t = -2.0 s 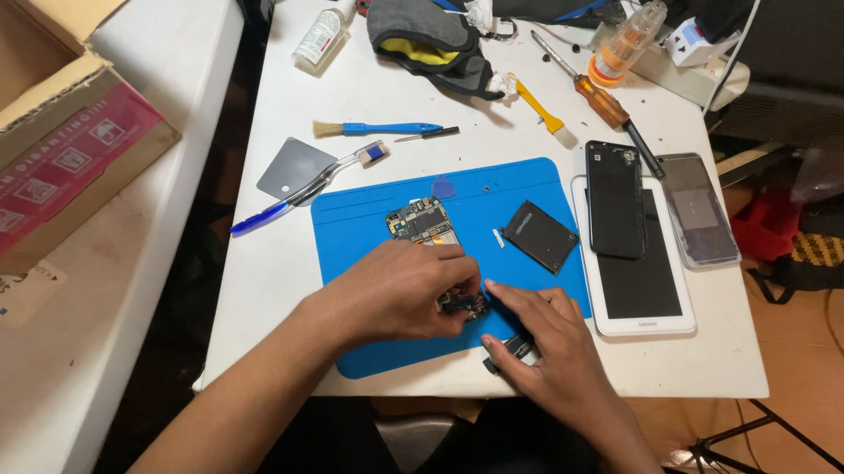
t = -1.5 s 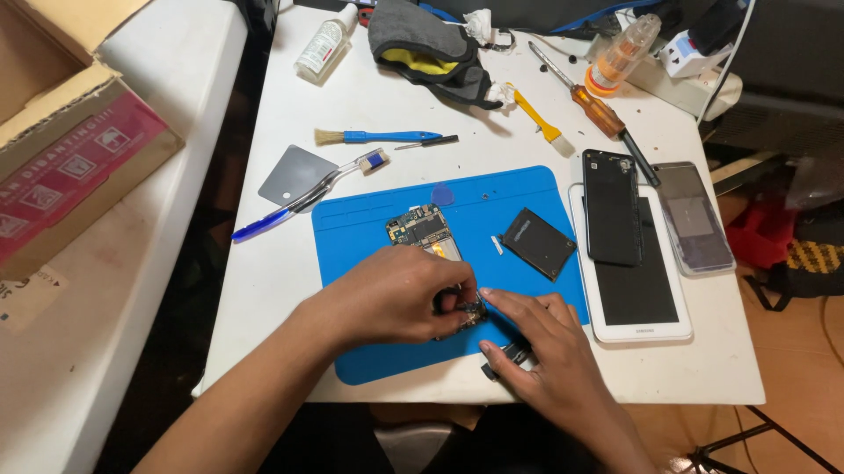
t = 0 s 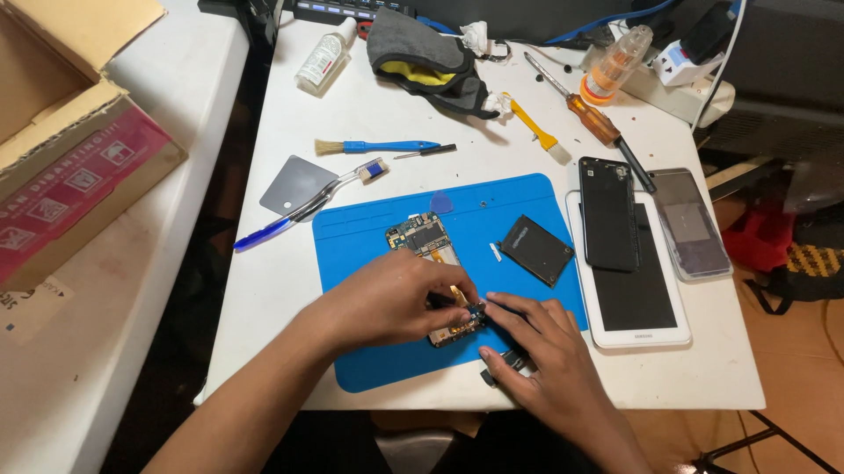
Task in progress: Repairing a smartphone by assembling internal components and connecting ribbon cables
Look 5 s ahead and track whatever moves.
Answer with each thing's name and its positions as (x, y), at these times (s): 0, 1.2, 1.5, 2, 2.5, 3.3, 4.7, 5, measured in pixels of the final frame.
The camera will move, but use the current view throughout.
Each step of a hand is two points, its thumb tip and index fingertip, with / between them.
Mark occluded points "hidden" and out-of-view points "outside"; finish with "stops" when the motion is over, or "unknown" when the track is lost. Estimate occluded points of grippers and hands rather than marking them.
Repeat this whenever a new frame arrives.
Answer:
left hand: (466, 319)/(478, 302) (465, 314)/(468, 305) (461, 314)/(470, 307) (464, 318)/(472, 312) (461, 315)/(473, 306) (465, 312)/(473, 302) (451, 315)/(457, 311) (458, 320)/(465, 314)
right hand: (484, 351)/(480, 301) (487, 350)/(483, 309) (488, 349)/(484, 311) (486, 349)/(487, 298) (492, 330)/(481, 280) (488, 308)/(479, 299) stops

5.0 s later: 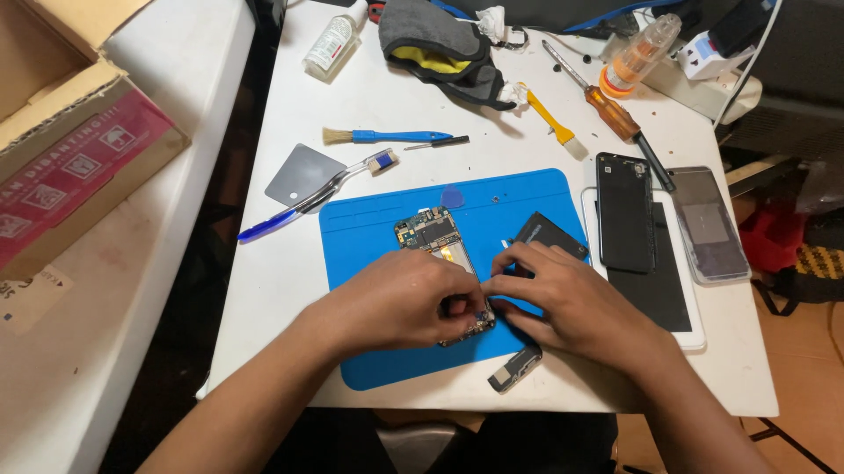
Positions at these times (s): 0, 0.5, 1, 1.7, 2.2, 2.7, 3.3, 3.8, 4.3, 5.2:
left hand: (467, 319)/(474, 313) (469, 310)/(474, 302) (470, 309)/(477, 301) (476, 311)/(481, 302) (481, 310)/(489, 301) (474, 313)/(482, 310) (472, 319)/(484, 309) (474, 327)/(487, 312) (478, 327)/(485, 312) (468, 311)/(478, 293)
right hand: (503, 307)/(488, 299) (499, 301)/(495, 305) (499, 303)/(497, 304) (498, 310)/(495, 305) (500, 306)/(507, 303) (497, 315)/(497, 315) (500, 313)/(498, 315) (496, 314)/(496, 314) (493, 319)/(495, 316) (484, 327)/(486, 313)

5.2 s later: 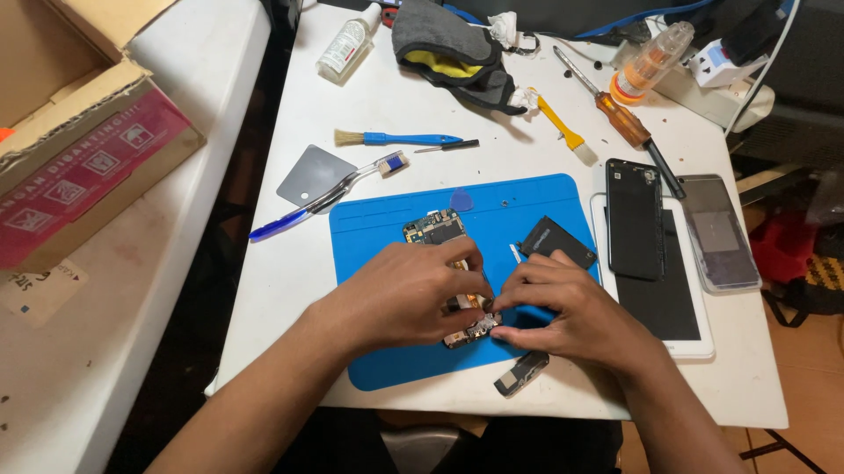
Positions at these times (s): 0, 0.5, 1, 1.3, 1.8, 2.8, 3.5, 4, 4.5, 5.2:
black loudspeaker module: (521, 373) (521, 373) (521, 373) (521, 373) (521, 373) (521, 373) (527, 359) (515, 303) stops
left hand: (476, 314)/(487, 296) (468, 308)/(478, 304) (481, 319)/(490, 312) (482, 354)/(480, 333) (482, 350)/(487, 323) (463, 344)/(484, 307) (446, 175)/(459, 168) (441, 214)/(453, 205) (449, 232)/(447, 207) (426, 204)/(432, 196)
right hand: (492, 331)/(494, 317) (496, 321)/(490, 311) (502, 329)/(490, 319) (508, 329)/(496, 319) (503, 340)/(498, 317) (490, 344)/(483, 317) (531, 374)/(537, 357) (521, 282)/(507, 258) (554, 266)/(548, 221) (536, 266)/(534, 218)

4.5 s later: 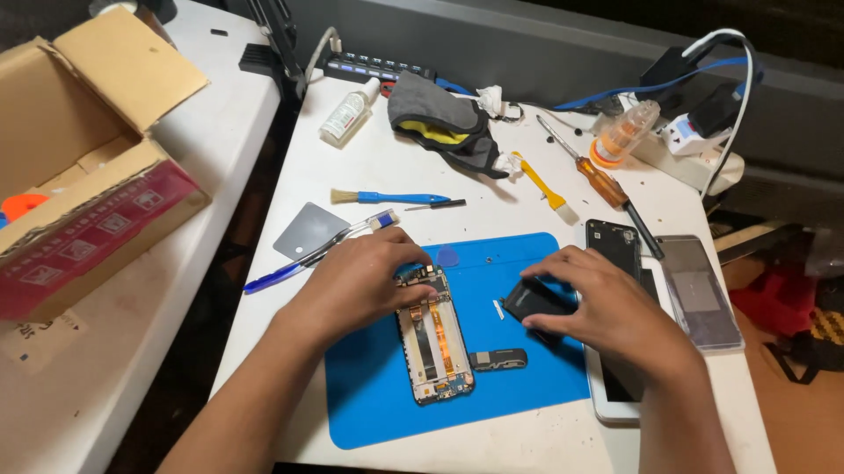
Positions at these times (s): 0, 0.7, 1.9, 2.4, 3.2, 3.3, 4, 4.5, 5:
opened smartphone chassis: (434, 334) (431, 333) (428, 348) (430, 352) (430, 352) (430, 352) (420, 349) (425, 349) (426, 352)
black loudspeaker module: (498, 359) (498, 359) (498, 359) (498, 359) (493, 330) stops
small white button strip: (498, 309) (498, 309) (484, 303) (468, 294) (448, 293) stops
left hand: (428, 289)/(428, 264) (408, 260)/(415, 252) (416, 264)/(412, 263) (454, 294)/(460, 287) (435, 298)/(437, 293) (425, 320)/(428, 309) (427, 355)/(426, 329) (426, 365)/(432, 343) (393, 355)/(429, 323)
right hand: (532, 322)/(527, 278) (515, 322)/(514, 274) (488, 308)/(494, 305) (476, 305)/(471, 297) (475, 382)/(464, 351) (465, 415)/(457, 378) (454, 417)/(450, 382) (460, 413)/(458, 375) (459, 417)/(460, 374)

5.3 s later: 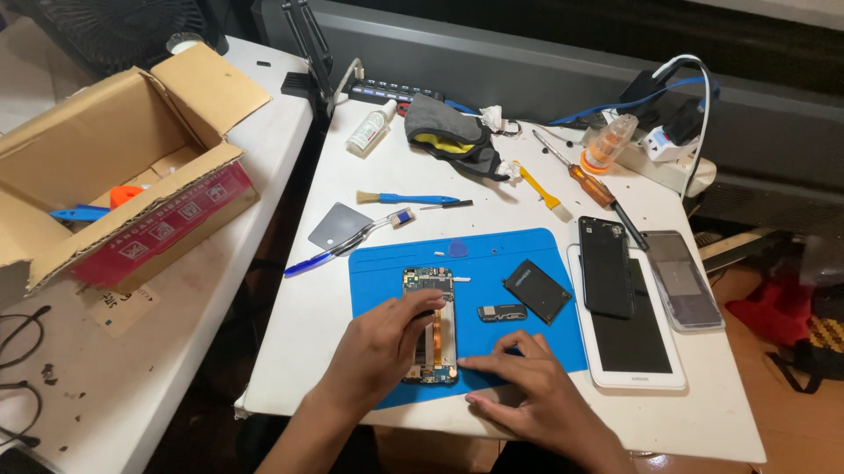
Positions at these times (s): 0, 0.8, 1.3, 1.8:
black loudspeaker module: (502, 313) (492, 299) (481, 270) (477, 277)
left hand: (429, 320)/(441, 299) (446, 258)/(473, 245) (474, 271)/(478, 263) (476, 271)/(468, 260)
right hand: (471, 402)/(459, 360) (491, 307)/(486, 290) (491, 274)/(489, 261) (486, 293)/(484, 287)

